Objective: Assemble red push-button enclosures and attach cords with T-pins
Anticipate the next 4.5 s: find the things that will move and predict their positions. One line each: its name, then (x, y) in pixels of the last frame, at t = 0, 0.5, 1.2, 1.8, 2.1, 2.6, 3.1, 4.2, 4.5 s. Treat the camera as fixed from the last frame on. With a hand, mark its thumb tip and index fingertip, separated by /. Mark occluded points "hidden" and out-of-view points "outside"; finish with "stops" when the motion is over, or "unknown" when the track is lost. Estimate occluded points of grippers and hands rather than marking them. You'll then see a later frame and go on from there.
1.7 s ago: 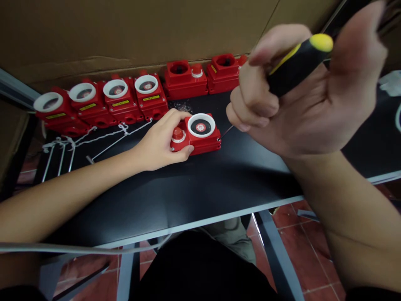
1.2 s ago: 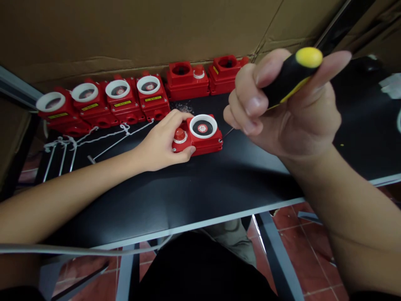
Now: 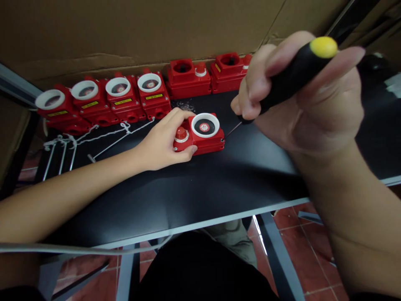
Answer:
black and yellow screwdriver: (282, 88) (289, 81) (279, 94) (289, 78) (291, 82) (277, 98) (282, 91) (273, 91) (273, 91)

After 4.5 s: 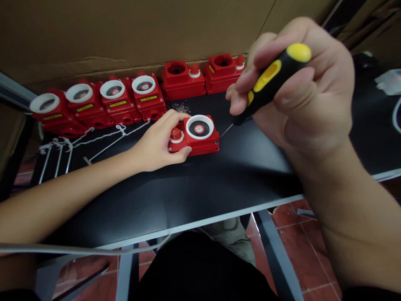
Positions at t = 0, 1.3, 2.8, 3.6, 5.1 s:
black and yellow screwdriver: (261, 92) (276, 96) (268, 92) (269, 83) (265, 91)

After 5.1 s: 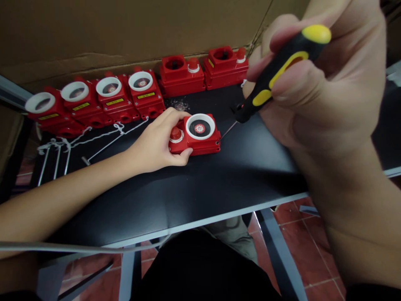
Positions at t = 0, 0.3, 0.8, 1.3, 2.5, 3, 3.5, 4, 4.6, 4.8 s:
red push-button enclosure with white ring: (195, 136) (196, 137) (196, 137) (193, 135) (194, 131) (193, 131) (188, 132) (171, 128) stops
black and yellow screwdriver: (271, 82) (269, 82) hidden (372, 10) (235, 126) (234, 130) stops
white cord: hidden hidden hidden (250, 81) (250, 81) (245, 83) (244, 83) (245, 82) (244, 79) (267, 52)
left hand: (187, 151)/(191, 123) (189, 153)/(190, 124) (188, 152)/(190, 123) (187, 149)/(187, 123) (175, 154)/(194, 141) (163, 118)/(172, 98) (188, 152)/(189, 142) (167, 139)/(180, 120) (174, 146)/(191, 135) (174, 146)/(190, 137)

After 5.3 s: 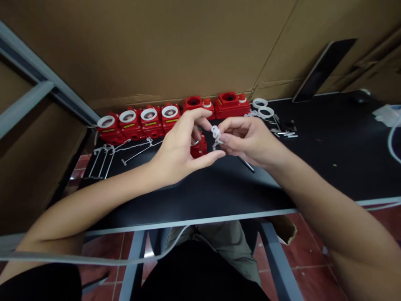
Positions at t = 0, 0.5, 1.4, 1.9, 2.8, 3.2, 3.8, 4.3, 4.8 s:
white cord: (216, 136) (195, 163) (168, 164) (172, 167) (175, 174) (174, 176) (175, 176) (172, 168) (173, 170)
left hand: (217, 153)/(214, 119) (183, 171)/(190, 171) (185, 174)/(175, 166) (190, 177)/(171, 172) (187, 178)/(187, 179) (184, 180)/(182, 182) (183, 179)/(185, 180) (181, 173)/(182, 172) (183, 174)/(183, 175)
right hand: (211, 143)/(216, 139) (198, 169)/(203, 163) (191, 188)/(191, 175) (182, 188)/(188, 176) (186, 188)/(191, 179) (185, 188)/(193, 180) (187, 192)/(191, 182) (189, 177)/(191, 170) (188, 182)/(194, 170)

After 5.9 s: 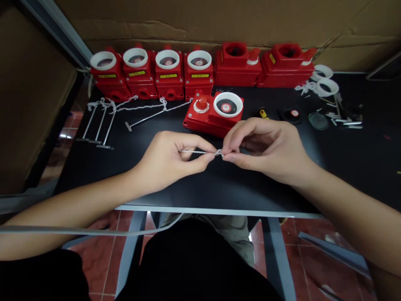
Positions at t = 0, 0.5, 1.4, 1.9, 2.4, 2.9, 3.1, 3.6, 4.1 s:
white cord: (206, 152) (206, 152) (206, 153) (213, 150) (230, 134) (234, 123) (237, 126) (238, 131) (229, 140)
left hand: (211, 158)/(215, 159) (210, 158)/(217, 159) (210, 159)/(215, 160) (214, 160)/(213, 169) (216, 156)/(217, 177) (209, 161)/(215, 164) (196, 170)/(207, 178) (191, 177)/(198, 193) (193, 152)/(195, 164)
right hand: (220, 168)/(232, 156) (219, 165)/(230, 154) (215, 169)/(220, 158) (225, 152)/(230, 153) (247, 120)/(261, 117) (262, 100)/(268, 97) (269, 93)/(276, 91) (267, 89)/(277, 88) (258, 119)/(263, 119)

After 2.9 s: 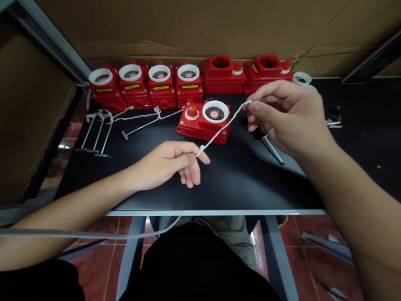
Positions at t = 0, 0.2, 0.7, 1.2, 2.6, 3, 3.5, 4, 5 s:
red push-button enclosure with white ring: (204, 120) (204, 120) (204, 120) (204, 120) (190, 124) (191, 127) (194, 128) (194, 127) (190, 132)
white cord: (222, 129) (224, 131) (226, 136) (218, 144) (225, 162) (220, 158) (217, 158) (216, 157) (214, 158)
left hand: (201, 164)/(207, 167) (190, 174)/(200, 181) (186, 180)/(193, 196) (187, 157)/(190, 168) (177, 146)/(176, 113) (181, 151)/(172, 117) (184, 153)/(174, 116) (186, 154)/(177, 116) (178, 150)/(180, 119)
right hand: (243, 108)/(250, 104) (248, 102)/(257, 99) (247, 99)/(257, 96) (240, 125)/(246, 124) (235, 156)/(239, 145) (227, 153)/(229, 145) (221, 153)/(226, 149) (220, 147)/(226, 143) (215, 146)/(219, 146)

